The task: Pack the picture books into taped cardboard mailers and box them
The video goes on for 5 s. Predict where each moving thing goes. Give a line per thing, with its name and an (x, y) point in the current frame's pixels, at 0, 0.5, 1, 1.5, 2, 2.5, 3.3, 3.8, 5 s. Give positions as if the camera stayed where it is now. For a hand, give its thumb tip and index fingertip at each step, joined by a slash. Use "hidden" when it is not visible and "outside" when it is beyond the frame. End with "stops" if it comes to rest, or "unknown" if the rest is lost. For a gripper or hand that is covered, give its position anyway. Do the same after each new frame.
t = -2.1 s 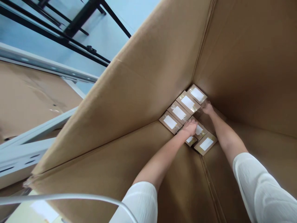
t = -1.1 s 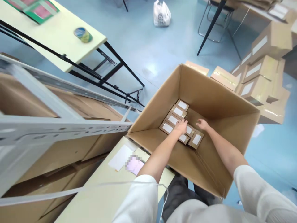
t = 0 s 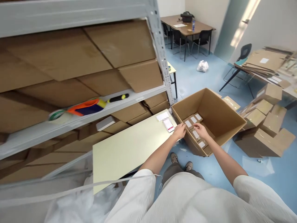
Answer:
small yellow and green picture book: hidden hidden outside outside outside outside outside outside (110, 158)
left hand: (184, 131)/(187, 125) (142, 150)/(143, 142) (92, 192)/(90, 181) outside outside outside outside outside (106, 168)/(109, 161)
right hand: (195, 128)/(192, 125) (151, 142)/(149, 141) (103, 172)/(100, 173) (59, 222)/outside outside outside outside outside (113, 160)/(114, 159)

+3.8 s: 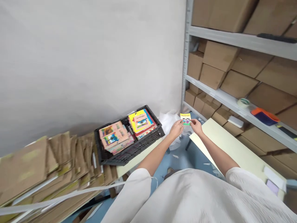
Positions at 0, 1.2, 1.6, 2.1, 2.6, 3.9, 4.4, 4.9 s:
small yellow and green picture book: (186, 119) (212, 134) (211, 134) (211, 133) (217, 135) (213, 134) (211, 132) (211, 132)
left hand: (184, 126)/(186, 122) (206, 135)/(210, 134) (205, 134)/(209, 133) (206, 136)/(211, 134) (210, 134)/(213, 134) (209, 135)/(211, 134) (206, 131)/(207, 130) (205, 136)/(208, 136)
right hand: (190, 122)/(190, 120) (213, 138)/(213, 138) (215, 139)/(215, 137) (213, 136)/(214, 137) (218, 135)/(217, 135) (213, 134)/(214, 136) (213, 134)/(212, 134) (211, 137)/(210, 135)

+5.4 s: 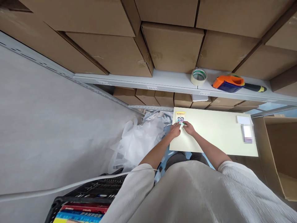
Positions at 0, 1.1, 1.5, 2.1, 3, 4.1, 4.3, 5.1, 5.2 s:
black and yellow utility knife: (255, 88) (255, 88) (248, 87) (253, 113) (238, 131) (238, 136) stops
orange and blue tape dispenser: (229, 83) (229, 83) (229, 83) (229, 83) (229, 83) (236, 90) (238, 109) (229, 133) (230, 133)
left hand: (179, 131)/(182, 125) (198, 128)/(201, 124) (208, 135)/(210, 130) (215, 137)/(215, 132) (212, 140)/(211, 137) (204, 139)/(205, 135) (208, 141)/(209, 137) (211, 148)/(211, 145) (210, 147)/(210, 144)
right hand: (184, 126)/(182, 122) (248, 103)/(245, 98) (251, 92)/(248, 85) (254, 119)/(255, 115) (237, 132)/(236, 131) (240, 100)/(239, 95) (238, 118)/(238, 116) (227, 138)/(227, 137) (227, 138)/(227, 137)

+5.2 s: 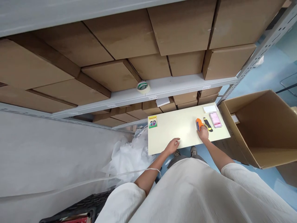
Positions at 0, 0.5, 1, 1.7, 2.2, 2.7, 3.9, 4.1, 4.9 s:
white foam wrapping sheet: hidden hidden hidden hidden (123, 163) (124, 164) (122, 139) (130, 137) (154, 137)
left hand: (179, 142)/(181, 139) (168, 142)/(169, 138) (142, 156)/(142, 151) (133, 159)/(131, 157) (136, 164)/(131, 164) (135, 168)/(129, 170) (132, 138)/(133, 135) (148, 137)/(151, 134) (153, 137)/(156, 136)
right hand: (198, 129)/(199, 129) (185, 126)/(184, 127) (152, 136)/(151, 136) (133, 151)/(133, 151) (131, 161)/(130, 162) (130, 165)/(128, 167) (142, 131)/(142, 130) (147, 131)/(150, 127) (175, 132)/(176, 132)

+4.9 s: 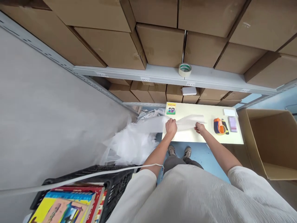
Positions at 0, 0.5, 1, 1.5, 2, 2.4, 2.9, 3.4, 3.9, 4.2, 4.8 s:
small yellow and green picture book: (171, 108) (171, 108) (171, 108) (171, 108) (171, 108) (170, 109) (185, 106) (192, 123) stops
white foam wrapping sheet: (171, 123) (173, 123) (170, 124) (169, 126) (167, 126) (166, 127) (170, 126) (173, 126) (173, 126) (175, 126) (176, 125)
left hand: (174, 123)/(176, 123) (179, 126)/(179, 121) (173, 131)/(175, 125) (173, 128)/(177, 122) (171, 129)/(174, 122) (171, 129)/(174, 123) (171, 130)/(174, 122) (171, 129)/(173, 122) (189, 134)/(190, 127) stops
right hand: (195, 124)/(196, 125) (190, 125)/(188, 126) (190, 128)/(190, 124) (187, 127)/(186, 124) (173, 113)/(176, 114) (173, 113)/(175, 113) (187, 109)/(189, 111) (196, 129)/(197, 128) (195, 130)/(195, 127) (200, 128)/(203, 126) (197, 125)/(197, 126)

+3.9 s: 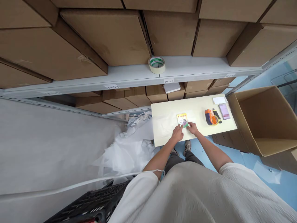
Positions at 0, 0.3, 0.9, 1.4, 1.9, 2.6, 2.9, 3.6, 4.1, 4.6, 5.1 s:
small yellow and green picture book: (182, 120) (182, 120) (182, 119) (182, 119) (182, 119) (188, 119) (184, 119) (189, 118) (192, 118) stops
black and yellow utility knife: (217, 116) (217, 116) (217, 116) (217, 116) (217, 116) (217, 116) (217, 116) (217, 116) (217, 115) (215, 114) (220, 110)
white foam wrapping sheet: (166, 126) (167, 126) (168, 125) (168, 125) (168, 125) (174, 123) stops
left hand: (182, 133)/(183, 125) (182, 133)/(183, 123) (181, 134)/(184, 125) (180, 131)/(183, 122) (181, 130)/(183, 123) (189, 120)/(192, 123) unknown
right hand: (188, 126)/(188, 123) (193, 123)/(195, 120) (189, 122)/(189, 122) (186, 124)/(185, 125) (186, 125)/(187, 123) (190, 121)/(191, 122) (186, 122)/(186, 124) (197, 124)/(196, 123) (221, 120)/(219, 118) (218, 121)/(217, 119) (221, 116)/(222, 113)

